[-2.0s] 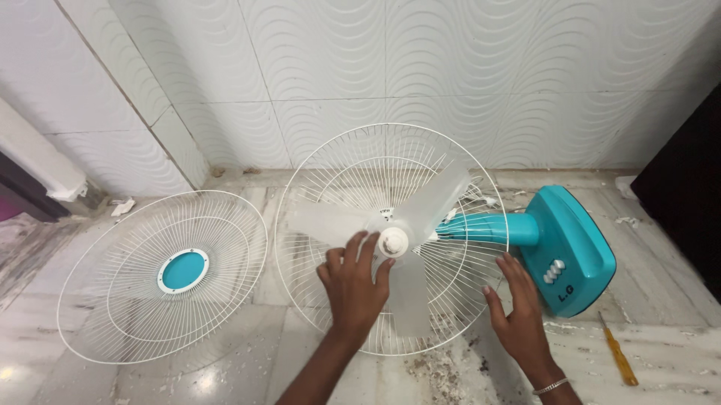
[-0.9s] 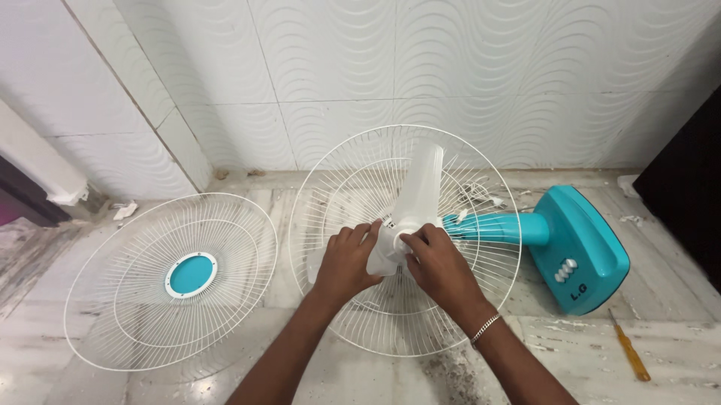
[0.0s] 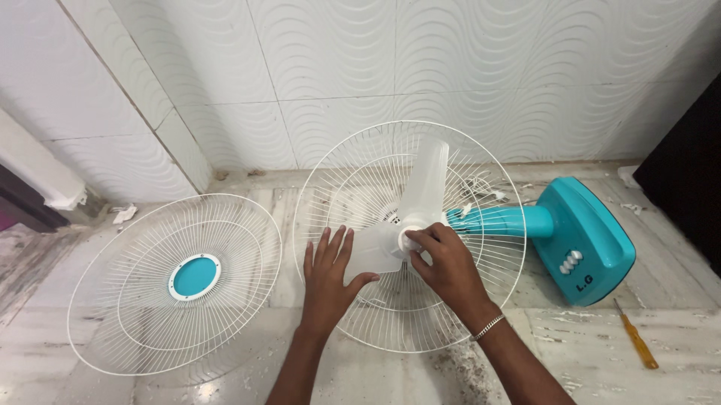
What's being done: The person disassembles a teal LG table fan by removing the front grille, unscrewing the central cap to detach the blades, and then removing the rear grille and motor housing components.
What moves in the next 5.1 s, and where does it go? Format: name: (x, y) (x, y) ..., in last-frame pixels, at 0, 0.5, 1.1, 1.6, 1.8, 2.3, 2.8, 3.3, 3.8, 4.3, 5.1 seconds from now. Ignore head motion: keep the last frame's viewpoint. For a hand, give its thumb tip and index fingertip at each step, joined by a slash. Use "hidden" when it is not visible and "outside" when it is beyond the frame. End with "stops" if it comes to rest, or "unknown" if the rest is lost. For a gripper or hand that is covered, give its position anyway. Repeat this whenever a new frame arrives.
translucent three-blade fan propeller: (411, 235) (409, 233) (408, 230) (410, 232) (410, 234) (411, 232) (405, 233) (398, 232) (395, 233) (397, 234) (400, 236)
left hand: (379, 278)/(348, 232) (377, 276)/(348, 231) (378, 276)/(347, 232) (377, 276)/(348, 230) (374, 273)/(347, 229) (374, 272)/(345, 230) (369, 272)/(341, 230) (364, 273)/(335, 233) (364, 282)/(335, 240) (370, 284)/(335, 242) (369, 289)/(339, 247)
right hand: (412, 256)/(407, 236) (409, 255)/(407, 232) (399, 240)/(416, 246) (441, 248)/(437, 249) (444, 253)/(439, 254) (574, 245)/(644, 214) (574, 262)/(612, 246) (575, 262)/(610, 243) (574, 263)/(607, 239) (570, 251)/(633, 221) (562, 243)/(580, 198)

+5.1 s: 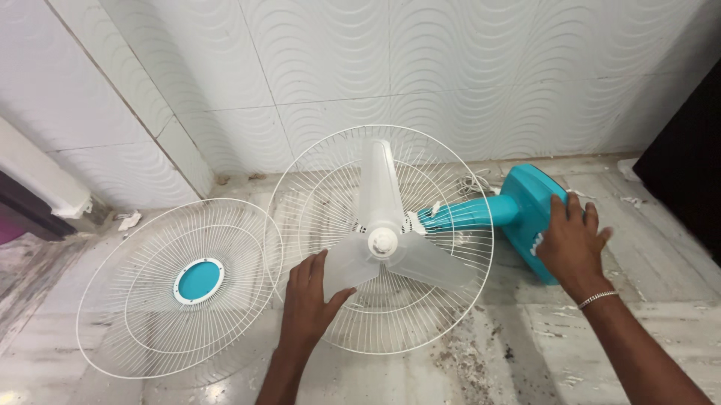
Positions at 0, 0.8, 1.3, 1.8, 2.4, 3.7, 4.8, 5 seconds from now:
right hand: (543, 242)/(559, 197) (382, 258)/(376, 236) (370, 250)/(388, 246) (382, 259)/(396, 236) (378, 254)/(384, 242) (373, 249)/(389, 247) (374, 238)/(393, 252) (380, 245)/(391, 249)

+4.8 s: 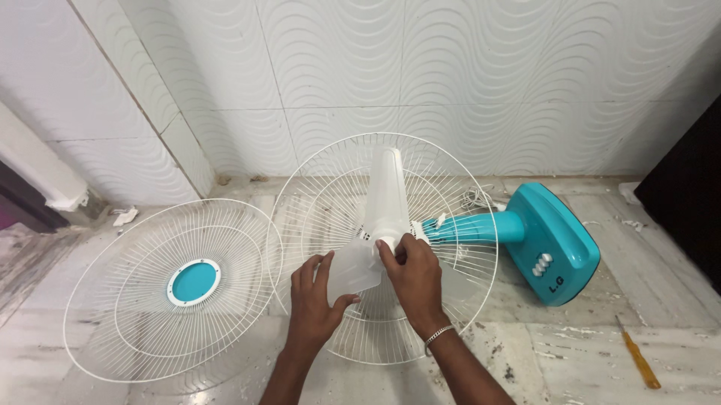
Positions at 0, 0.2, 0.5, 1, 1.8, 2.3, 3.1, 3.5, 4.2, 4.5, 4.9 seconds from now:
right hand: (380, 245)/(398, 259) (385, 252)/(396, 257) (394, 262)/(399, 250) (380, 260)/(396, 249) (383, 268)/(375, 248) (377, 249)/(398, 255) (386, 267)/(381, 249) (379, 256)/(392, 259) (378, 266)/(378, 251) (378, 258)/(390, 250) (379, 260)/(392, 251)

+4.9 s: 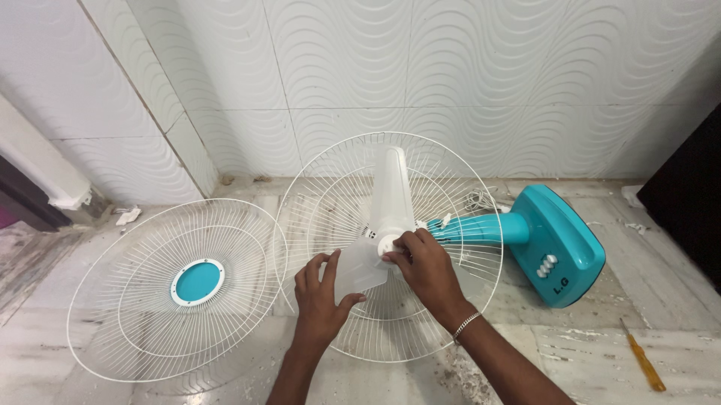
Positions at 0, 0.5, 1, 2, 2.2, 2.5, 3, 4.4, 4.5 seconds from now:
round white blade cap: (390, 246) (390, 246) (391, 246) (394, 250) (404, 251) (430, 257) (481, 264) (462, 291) (461, 291)
left hand: (366, 298)/(337, 253) (366, 296)/(337, 251) (367, 297)/(338, 251) (366, 292)/(337, 251) (364, 291)/(337, 251) (360, 289)/(336, 250) (350, 281)/(337, 253) (347, 284)/(342, 271) (353, 290)/(343, 272)
right hand: (387, 258)/(400, 250) (396, 267)/(384, 240) (382, 250)/(400, 251) (387, 260)/(407, 260) (398, 260)/(413, 254) (429, 269)/(437, 253) (490, 273)/(487, 265) (470, 299)/(468, 288) (469, 299)/(467, 289)

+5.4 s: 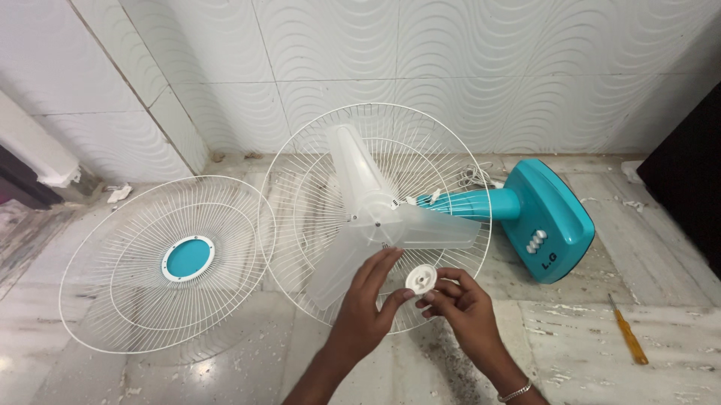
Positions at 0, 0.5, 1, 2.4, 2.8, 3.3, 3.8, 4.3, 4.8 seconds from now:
round white blade cap: (421, 280) (398, 279) (250, 254) (175, 294) stops
left hand: (411, 293)/(399, 251) (412, 293)/(393, 252) (268, 264)/(247, 230) (212, 295)/(167, 273) (250, 273)/(207, 251) (318, 264)/(290, 231) (365, 282)/(330, 238) (354, 277)/(324, 235) (343, 269)/(325, 234)
right hand: (432, 295)/(432, 274) (427, 300)/(428, 278) (443, 283)/(445, 268) (450, 281)/(450, 263) (451, 280)/(452, 263) (452, 279)/(452, 263) (451, 279)/(451, 263) (459, 278)/(459, 263) (448, 238)/(449, 225)

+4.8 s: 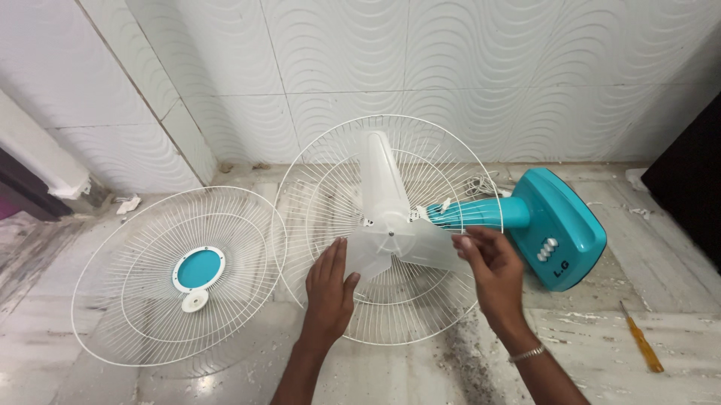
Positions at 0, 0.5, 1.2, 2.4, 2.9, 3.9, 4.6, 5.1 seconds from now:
translucent three-blade fan propeller: (391, 232) (391, 231) (390, 231) (391, 229) (392, 231) (396, 232) (355, 213) (253, 218)
left hand: (359, 274)/(341, 239) (368, 282)/(333, 238) (363, 267)/(329, 230) (386, 235)/(363, 204) (304, 243)/(287, 227) (381, 290)/(345, 228) (342, 269)/(304, 217) (255, 277)/(203, 235)
right hand: (466, 241)/(466, 229) (397, 242)/(412, 208) (397, 242)/(412, 228) (405, 234)/(404, 236) (414, 240)/(411, 232) (424, 238)/(419, 229) (460, 224)/(467, 206) (384, 252)/(394, 222)

